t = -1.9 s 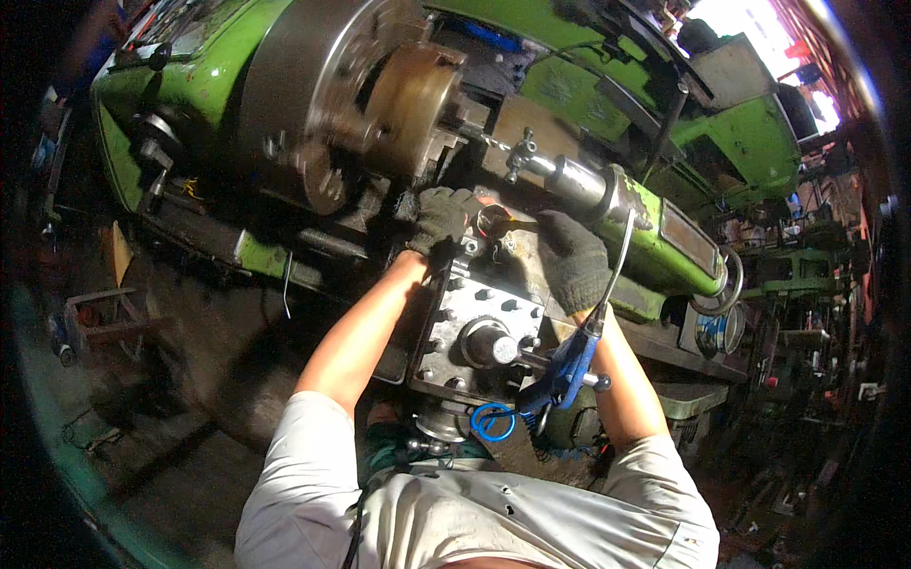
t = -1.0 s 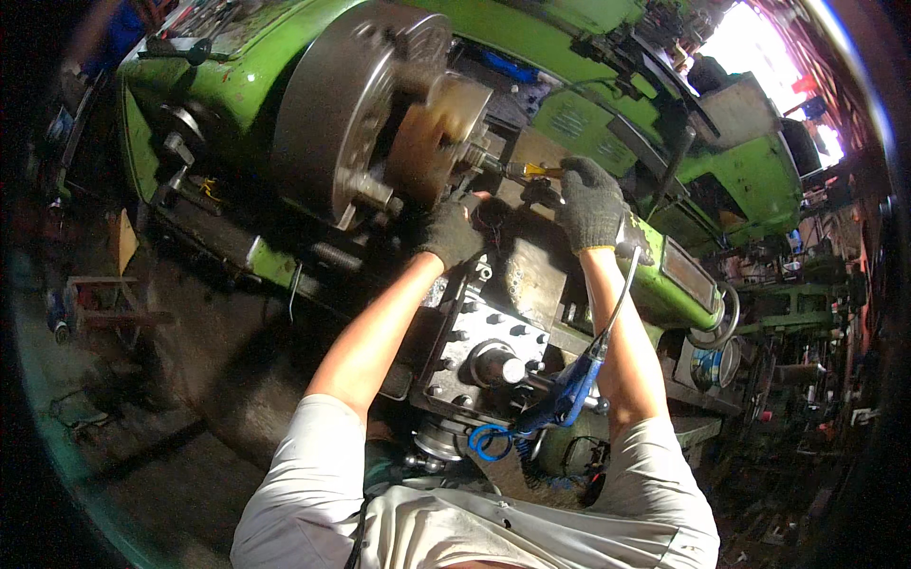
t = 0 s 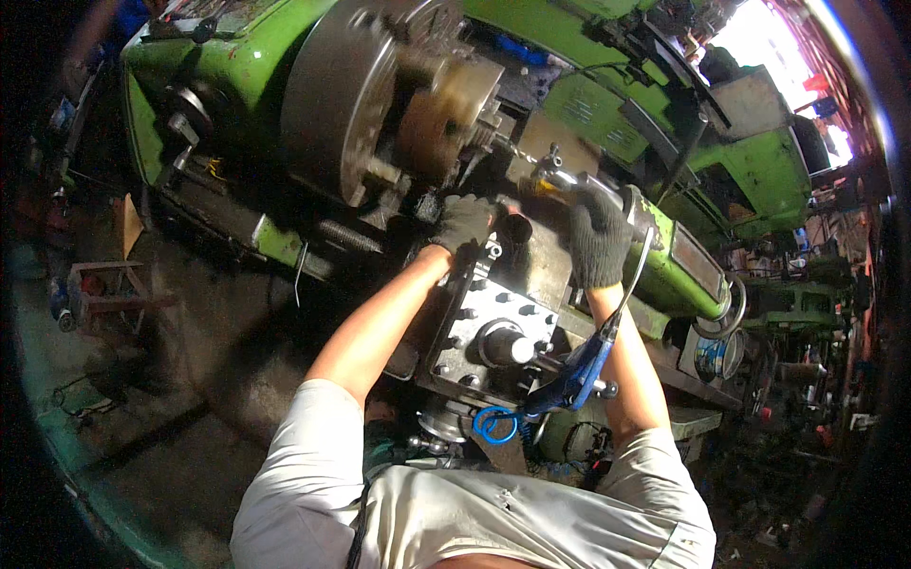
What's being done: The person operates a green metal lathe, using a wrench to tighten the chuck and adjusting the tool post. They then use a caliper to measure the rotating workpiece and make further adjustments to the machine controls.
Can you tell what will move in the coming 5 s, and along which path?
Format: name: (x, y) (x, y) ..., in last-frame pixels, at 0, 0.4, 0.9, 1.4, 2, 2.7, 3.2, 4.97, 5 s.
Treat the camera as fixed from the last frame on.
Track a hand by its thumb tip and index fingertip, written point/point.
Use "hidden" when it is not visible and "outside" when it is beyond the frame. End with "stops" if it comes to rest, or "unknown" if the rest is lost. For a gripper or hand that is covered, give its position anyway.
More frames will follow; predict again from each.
yellow-handled brush: (547, 185) (546, 227) (544, 272) (544, 272) (544, 272) (544, 272) (544, 272) hidden hidden
small red oil cup: (514, 229) (533, 261) stops
thin metal control lever: (299, 275) (299, 275) (302, 266) (291, 271) (308, 293) (308, 293) hidden hidden hidden
left hand: (483, 222)/(492, 214) (496, 240)/(515, 223) (303, 287)/(284, 280) (277, 270)/(295, 278) (468, 343)/(454, 278) (457, 328)/(445, 274) outside unknown
right hand: (580, 207)/(579, 188) (556, 271)/(563, 252) (712, 320)/(724, 322) (735, 315)/(721, 314) (738, 306)/(727, 297) (725, 302)/(720, 299) (689, 375)/(690, 376) (689, 386)/(693, 381) (689, 385)/(692, 379)

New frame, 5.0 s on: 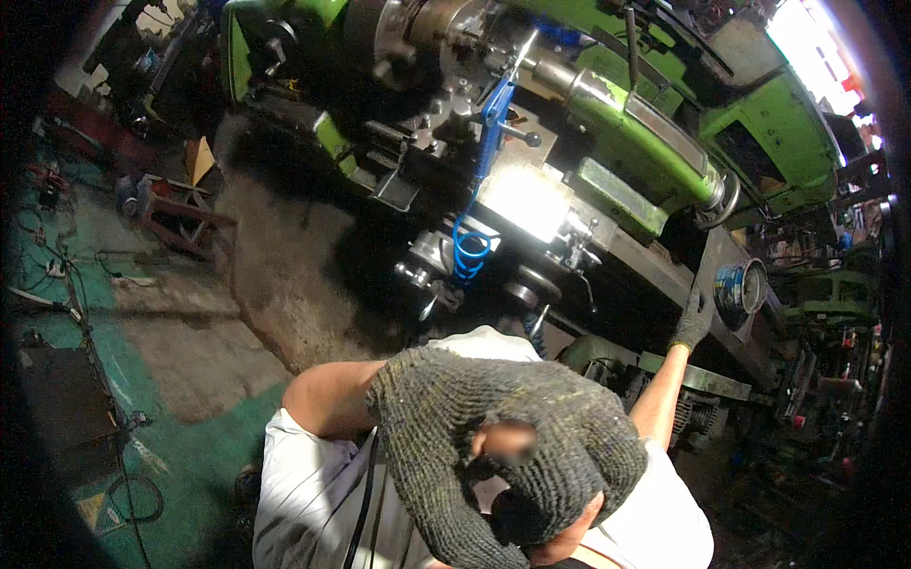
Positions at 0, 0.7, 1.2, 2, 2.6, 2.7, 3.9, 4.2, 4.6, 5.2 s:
left hand: (486, 448)/(582, 354) (561, 440)/(574, 388) (573, 502)/(611, 462) (311, 281)/(317, 255) (116, 346)/(132, 328) (131, 345)/(154, 329) (105, 200)/(144, 189) (167, 187)/(180, 214) (144, 211)/(183, 222) (204, 202)/(254, 223)
right hand: (696, 290)/(703, 291) (683, 270)/(688, 269) (677, 254)/(684, 252) (580, 106)/(596, 104) (561, 110)/(584, 117) (559, 110)/(580, 117) (572, 121)/(596, 133) (590, 132)/(616, 140) (591, 136)/(606, 148) (553, 114)/(570, 124)

